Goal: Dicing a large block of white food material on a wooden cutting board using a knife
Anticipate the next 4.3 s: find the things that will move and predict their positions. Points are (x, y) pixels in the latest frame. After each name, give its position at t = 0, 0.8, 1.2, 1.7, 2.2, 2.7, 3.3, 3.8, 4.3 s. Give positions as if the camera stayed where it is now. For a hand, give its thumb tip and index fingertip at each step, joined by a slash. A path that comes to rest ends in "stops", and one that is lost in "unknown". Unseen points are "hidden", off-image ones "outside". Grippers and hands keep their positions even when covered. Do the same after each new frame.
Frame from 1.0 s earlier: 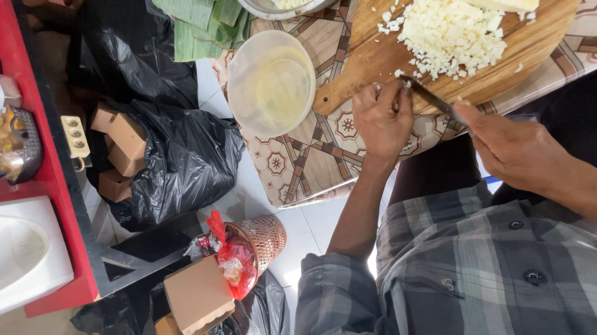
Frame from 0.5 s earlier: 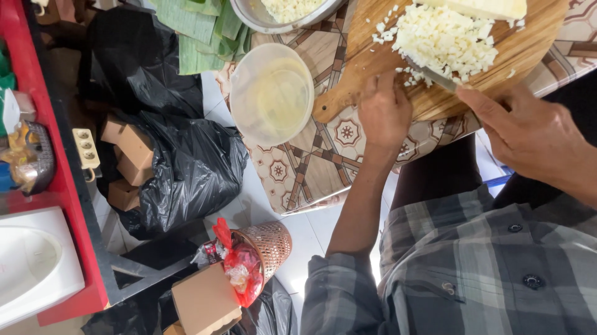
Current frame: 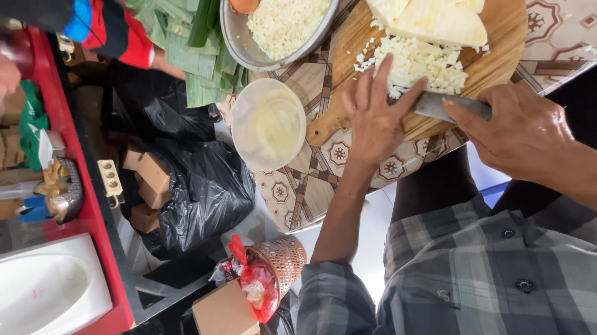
kitchen knife: (448, 106) (452, 119) (443, 127) (431, 133) (423, 143) (439, 114) (434, 131) (443, 121) (463, 106)
left hand: (395, 101)/(422, 75) (379, 100)/(374, 102) (377, 91)/(374, 95) (366, 106)/(367, 110) (376, 94)/(375, 84) (390, 118)/(388, 116) (390, 122)/(388, 116) (387, 115)/(387, 105) (399, 106)/(382, 71)
right hand: (469, 118)/(450, 103) (482, 142)/(473, 115) (479, 156)/(470, 124) (470, 160)/(456, 129) (459, 165)/(440, 137) (472, 136)/(460, 107) (474, 154)/(452, 132) (475, 146)/(466, 111) (487, 130)/(473, 107)

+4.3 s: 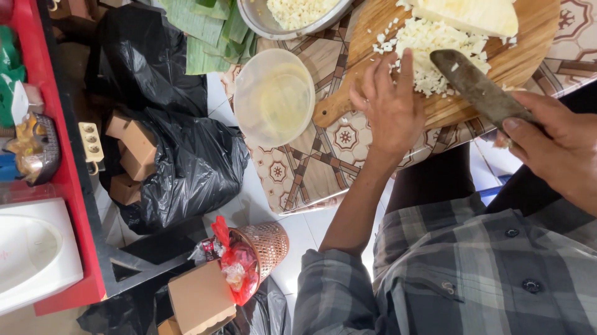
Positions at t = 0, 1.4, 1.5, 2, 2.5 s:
kitchen knife: (487, 96) (460, 110) (456, 113) (487, 99) (547, 87)
left hand: (415, 93)/(407, 51) (349, 119)/(342, 122) (348, 119)/(343, 122) (389, 71)/(389, 58) (400, 45)/(395, 23)
right hand: (509, 122)/(497, 98) (485, 133)/(479, 139) (485, 136)/(478, 142) (513, 127)/(504, 104) (576, 113)/(566, 71)

